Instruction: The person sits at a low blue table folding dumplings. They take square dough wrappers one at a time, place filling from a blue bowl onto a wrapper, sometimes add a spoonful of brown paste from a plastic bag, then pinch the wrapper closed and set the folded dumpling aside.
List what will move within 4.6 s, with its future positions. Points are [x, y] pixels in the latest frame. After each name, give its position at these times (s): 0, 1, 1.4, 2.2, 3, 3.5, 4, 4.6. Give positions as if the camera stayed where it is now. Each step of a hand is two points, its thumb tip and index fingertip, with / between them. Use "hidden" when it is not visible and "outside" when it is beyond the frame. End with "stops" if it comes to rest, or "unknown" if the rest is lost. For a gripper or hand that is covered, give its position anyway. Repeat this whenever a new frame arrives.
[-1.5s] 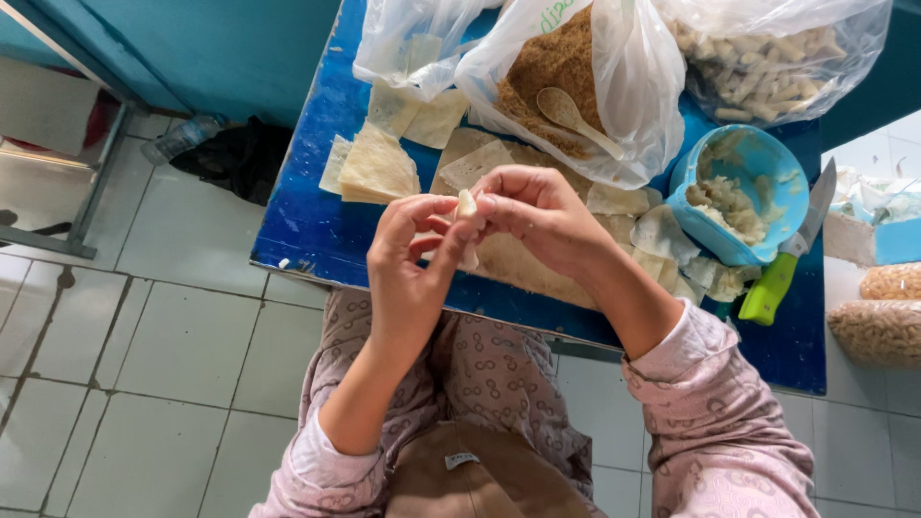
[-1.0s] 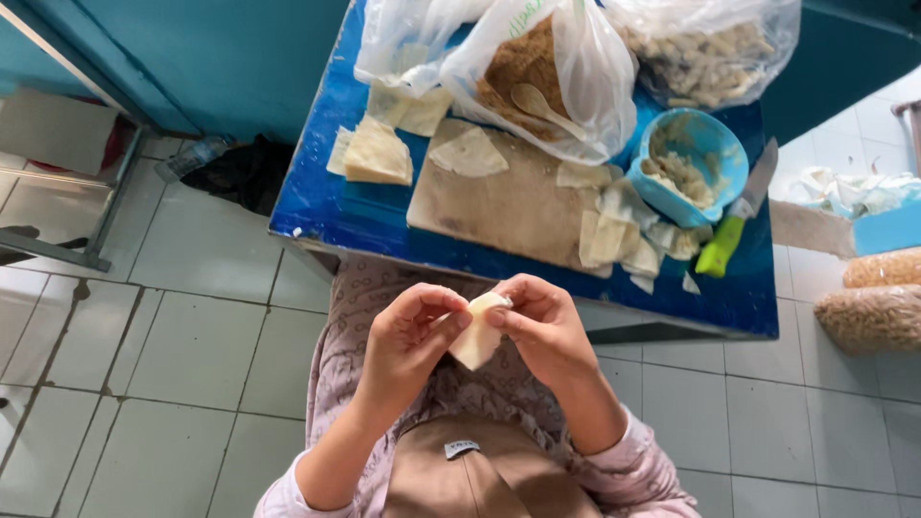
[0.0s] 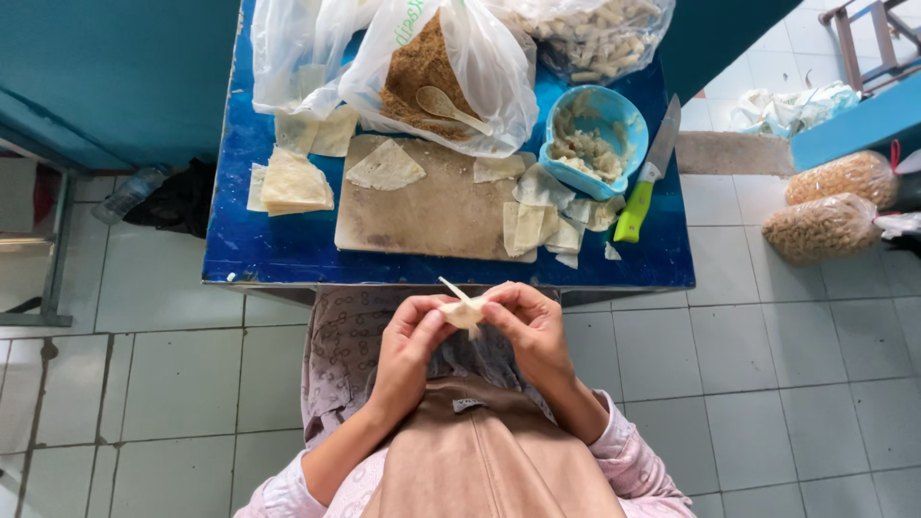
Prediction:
thin pale dough wrapper: [463, 311] [407, 250] [377, 174] hidden [354, 159] [354, 159] [354, 159] hidden
thin pale dough wrapper: hidden hidden hidden [291, 181] [323, 201] [398, 200] [394, 214] [385, 183]
thin pale dough wrapper: hidden hidden hidden hidden [381, 208] [493, 199] [493, 199] [479, 201]
left hand: [434, 314]/[442, 308] [412, 269]/[419, 252] [391, 193]/[383, 190] [306, 210]/[299, 197] [324, 206]/[342, 182] [376, 233]/[399, 194] [398, 225]/[395, 220] [389, 202]/[381, 196]
right hand: [489, 308]/[486, 303] [441, 244]/[427, 244] [425, 185]/[422, 177] [333, 178]/[335, 176] [407, 188]/[405, 188] [425, 234]/[421, 214] [426, 218]/[425, 211] [458, 221]/[465, 212]

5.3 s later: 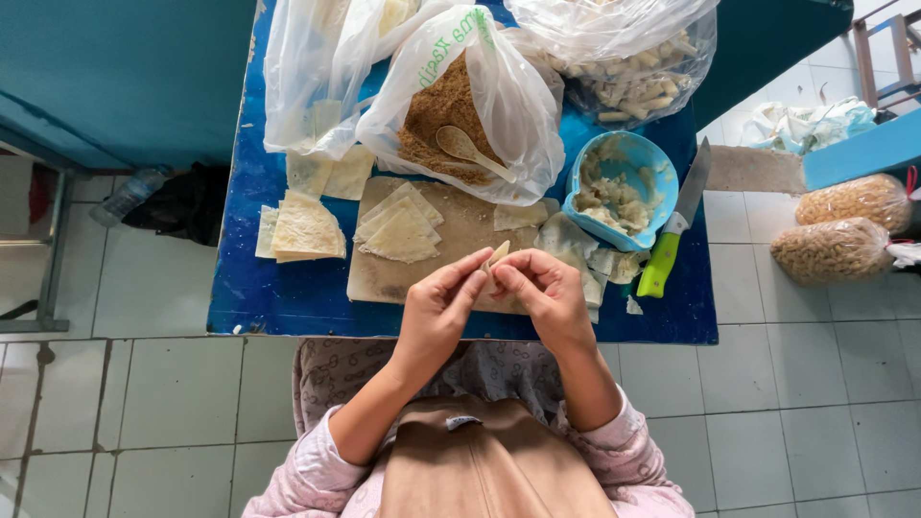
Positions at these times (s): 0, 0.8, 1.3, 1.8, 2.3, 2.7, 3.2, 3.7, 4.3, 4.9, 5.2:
thin pale dough wrapper: [495, 262] [433, 258] [436, 292] [411, 256] [406, 251] [406, 251] [406, 251] hidden hidden hidden hidden
thin pale dough wrapper: hidden [543, 238] [543, 238] [543, 238] [549, 234] [470, 278] [419, 280] [402, 270] [397, 275] stops
left hand: [485, 279]/[488, 252] [396, 259]/[420, 243] [423, 288]/[423, 260] [411, 250]/[411, 237] [404, 253]/[400, 245] [454, 286]/[474, 268] [422, 288]/[420, 261] [392, 272]/[385, 256] [389, 282]/[385, 268] [365, 263]/[352, 241] [359, 266]/[346, 244]
right hand: [501, 273]/[495, 268] [562, 246]/[557, 230] [473, 273]/[463, 267] [443, 256]/[445, 244] [528, 260]/[536, 252] [458, 323]/[461, 308] [450, 276]/[449, 273] [437, 267]/[441, 258] [417, 258]/[412, 245] [599, 241]/[608, 222] [585, 244]/[600, 206]

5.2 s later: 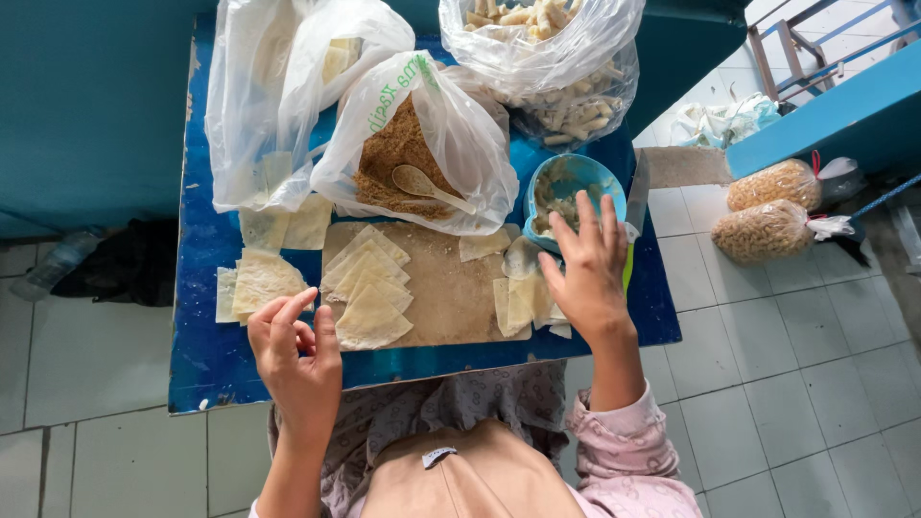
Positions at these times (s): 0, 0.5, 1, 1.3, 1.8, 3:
left hand: [328, 311]/[312, 291] [322, 311]/[306, 292] [326, 312]/[311, 293] [329, 312]/[313, 294] [337, 312]/[321, 294] [377, 315]/[371, 289]
right hand: [547, 258]/[556, 221] [523, 240]/[540, 211] [526, 238]/[539, 224] [536, 241]/[548, 229] [533, 249]/[544, 234] [451, 273]/[401, 255]

